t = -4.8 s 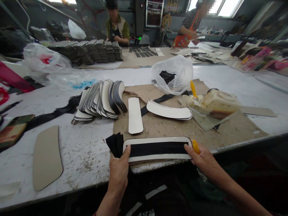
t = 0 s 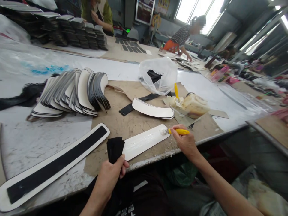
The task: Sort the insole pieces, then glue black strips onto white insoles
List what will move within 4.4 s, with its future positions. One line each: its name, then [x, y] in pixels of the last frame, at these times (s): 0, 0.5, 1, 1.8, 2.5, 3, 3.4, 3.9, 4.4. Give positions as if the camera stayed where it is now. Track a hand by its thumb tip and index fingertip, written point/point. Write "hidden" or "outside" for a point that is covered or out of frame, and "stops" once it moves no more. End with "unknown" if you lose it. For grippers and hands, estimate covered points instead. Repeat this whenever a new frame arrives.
yellow glue brush: [176, 131] [169, 140] [163, 141] [162, 141] [158, 165] [172, 136] [133, 138] [130, 140] [165, 128]
bundle of black strips: [115, 149] [115, 150] [113, 150] [123, 159] [134, 169] [103, 166] [108, 144] [113, 141] [115, 140]
black strip: hidden hidden hidden hidden [149, 150] [167, 146] [147, 145] [147, 146] [146, 140]
right hand: [172, 129]/[173, 132] [163, 138]/[163, 139] [158, 138]/[159, 140] [151, 143]/[152, 148] [149, 152]/[152, 159] [160, 142]/[166, 145] [130, 144]/[136, 146] [129, 145]/[131, 145] [162, 132]/[163, 133]

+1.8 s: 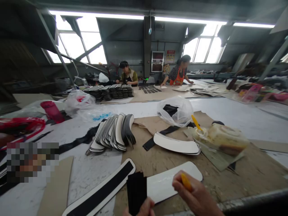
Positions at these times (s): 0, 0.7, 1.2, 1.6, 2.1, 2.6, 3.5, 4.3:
yellow glue brush: [186, 182] [187, 214] [197, 177] [157, 176] [155, 178] [191, 166] [188, 164] [199, 159]
bundle of black strips: [149, 200] [160, 214] [132, 205] [136, 180] [140, 178] [142, 176] [144, 176] [144, 175]
black strip: hidden [174, 192] [194, 190] [173, 188] [174, 189] [171, 180] [172, 180] [174, 180]
right hand: [174, 182]/[177, 190] [174, 194]/[179, 206] [185, 183]/[194, 190] [155, 184]/[161, 187] [154, 185]/[156, 185] [189, 172]/[191, 173] [187, 171]/[190, 170] [195, 161]/[200, 167]

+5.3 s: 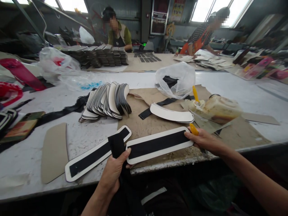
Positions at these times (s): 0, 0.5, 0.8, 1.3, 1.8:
bundle of black strips: [117, 146] [113, 146] [115, 147] [122, 149] [115, 145]
left hand: [134, 148]/[130, 151] [128, 149]/[124, 152] [131, 149]/[125, 148] [133, 150]/[130, 151] [130, 146]/[127, 141]

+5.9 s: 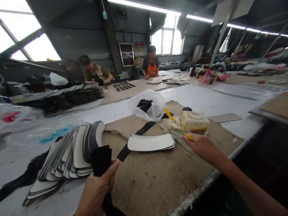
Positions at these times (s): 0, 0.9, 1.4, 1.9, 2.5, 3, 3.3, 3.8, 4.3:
yellow glue brush: [189, 137] [189, 111] [175, 112] [178, 116] [163, 182] [150, 200] [166, 181] [180, 179] [185, 194]
bundle of black strips: [102, 160] hidden hidden [117, 184] outside outside outside outside outside
small stack of white insoles: [151, 143] hidden hidden [148, 161] [143, 166] stops
white insole: hidden hidden hidden [150, 170] [146, 185] [142, 195] [142, 195] [141, 198] [142, 206]
right hand: [182, 138]/[188, 146] [185, 105]/[184, 113] [169, 111]/[172, 115] [174, 114]/[175, 116] [160, 178]/[158, 179] [145, 197]/[146, 199] [162, 181]/[162, 181] [174, 177]/[171, 175] [179, 195]/[175, 191]

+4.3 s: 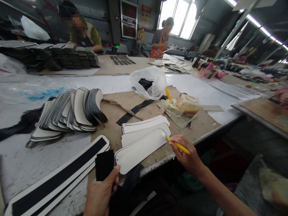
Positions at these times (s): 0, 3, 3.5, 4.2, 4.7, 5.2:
yellow glue brush: [176, 144] hidden hidden [152, 157] [169, 172] [189, 139]
bundle of black strips: [105, 165] hidden hidden [130, 165] [142, 178] [115, 178]
white insole: [141, 151] hidden hidden [152, 143] stops
black strip: hidden hidden hidden hidden [158, 159] [185, 132]

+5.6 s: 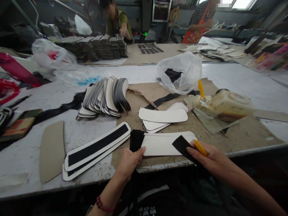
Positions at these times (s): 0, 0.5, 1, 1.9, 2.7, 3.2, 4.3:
yellow glue brush: [201, 149] [150, 140] [149, 141] [196, 141] [199, 138] [206, 136] [208, 142]
bundle of black strips: [136, 140] [131, 144] [133, 141] [138, 143] [140, 144] [140, 144] [109, 150]
white insole: [168, 144] [167, 147] [169, 147] [167, 146] [165, 146] [168, 146] [161, 142]
black strip: [189, 152] [165, 153] [167, 153] [168, 147] [167, 147] [170, 146] [159, 144]
left hand: [147, 145]/[139, 157] [141, 148]/[137, 164] [143, 146]/[137, 161] [149, 149]/[142, 163] [150, 149]/[143, 165] [149, 149]/[143, 165] [124, 155]/[121, 159]
right hand: [186, 148]/[192, 158] [150, 148]/[154, 150] [149, 147]/[152, 146] [188, 143]/[191, 143] [187, 140]/[193, 138] [196, 136]/[200, 142] [189, 133]/[192, 137]

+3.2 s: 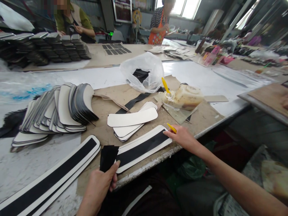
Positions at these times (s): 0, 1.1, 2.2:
yellow glue brush: [173, 129] [169, 137] [171, 150]
bundle of black strips: [109, 158] [59, 185] [64, 185]
white insole: [143, 148] [122, 158] [125, 168]
black strip: [143, 149] [125, 154] [129, 162]
left hand: [121, 159]/[115, 181] [81, 183]/[81, 188] [93, 184]/[96, 172]
right hand: [165, 131]/[170, 135] [152, 133]/[159, 135] [159, 137]/[163, 141]

